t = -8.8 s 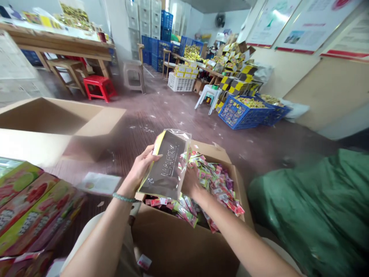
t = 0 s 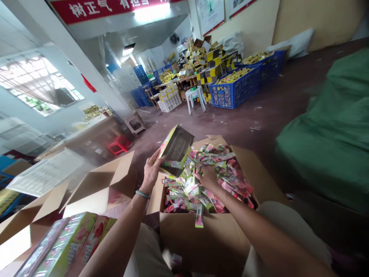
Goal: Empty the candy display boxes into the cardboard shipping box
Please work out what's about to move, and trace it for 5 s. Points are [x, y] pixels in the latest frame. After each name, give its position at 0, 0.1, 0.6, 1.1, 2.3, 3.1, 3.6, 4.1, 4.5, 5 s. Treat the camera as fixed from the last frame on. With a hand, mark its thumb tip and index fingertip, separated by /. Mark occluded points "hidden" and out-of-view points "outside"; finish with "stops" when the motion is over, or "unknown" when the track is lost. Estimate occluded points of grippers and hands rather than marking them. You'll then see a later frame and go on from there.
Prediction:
green candy display box with clear tray: [176, 150] [177, 153] [178, 155] [198, 172] [157, 169] [159, 165] [144, 172] [143, 169] [141, 167] [157, 162]
left hand: [163, 157]/[161, 151] [163, 159]/[162, 152] [163, 165]/[164, 158] [175, 170]/[177, 161] [141, 173]/[146, 173] [140, 173]/[144, 172] [130, 179]/[131, 176] unknown
right hand: [194, 173]/[196, 171] [193, 172]/[193, 167] [191, 167]/[190, 168] [190, 197]/[181, 199] [192, 205]/[202, 214] [164, 181]/[163, 185] [167, 183]/[164, 186] [180, 181]/[184, 170] [183, 195]/[179, 184] [182, 180]/[178, 177]

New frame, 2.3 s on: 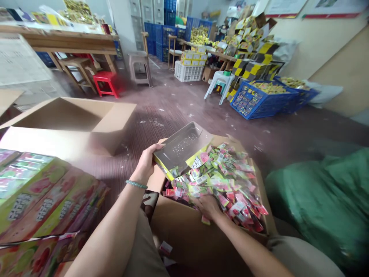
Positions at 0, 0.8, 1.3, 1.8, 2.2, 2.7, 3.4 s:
green candy display box with clear tray: [183, 150] [191, 148] [162, 144] [162, 140] [162, 137] [184, 140] [183, 139]
left hand: [162, 146]/[164, 146] [163, 146]/[165, 145] [142, 145]/[143, 141] unknown
right hand: [193, 197]/[198, 209] [187, 168]/[180, 170] [186, 170]/[179, 171] [187, 168]/[192, 158] [183, 182]/[181, 169] [195, 170]/[190, 165] unknown

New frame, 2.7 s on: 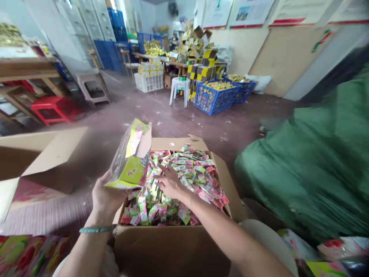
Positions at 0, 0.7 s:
left hand: [114, 172]/[119, 166] [116, 163]/[119, 160]

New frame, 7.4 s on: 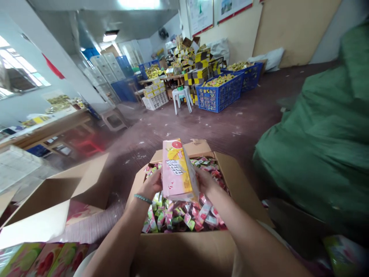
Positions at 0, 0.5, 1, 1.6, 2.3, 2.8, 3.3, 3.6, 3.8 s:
pink and yellow candy display box: [179, 170] [180, 169] [181, 166] [184, 162] [183, 152] [178, 157] [178, 165] [196, 148] [203, 141]

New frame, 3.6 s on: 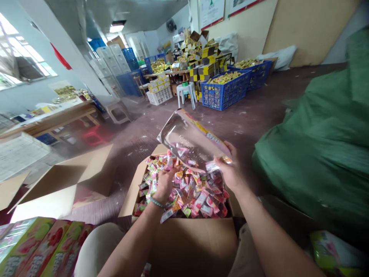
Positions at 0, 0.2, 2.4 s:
pink and yellow candy display box: [195, 142] [201, 137] [251, 138]
left hand: [179, 169]/[180, 171] [170, 172]/[166, 172] [204, 185]/[197, 175]
right hand: [214, 157]/[222, 142] [223, 155]/[228, 141] [283, 150]/[284, 152]

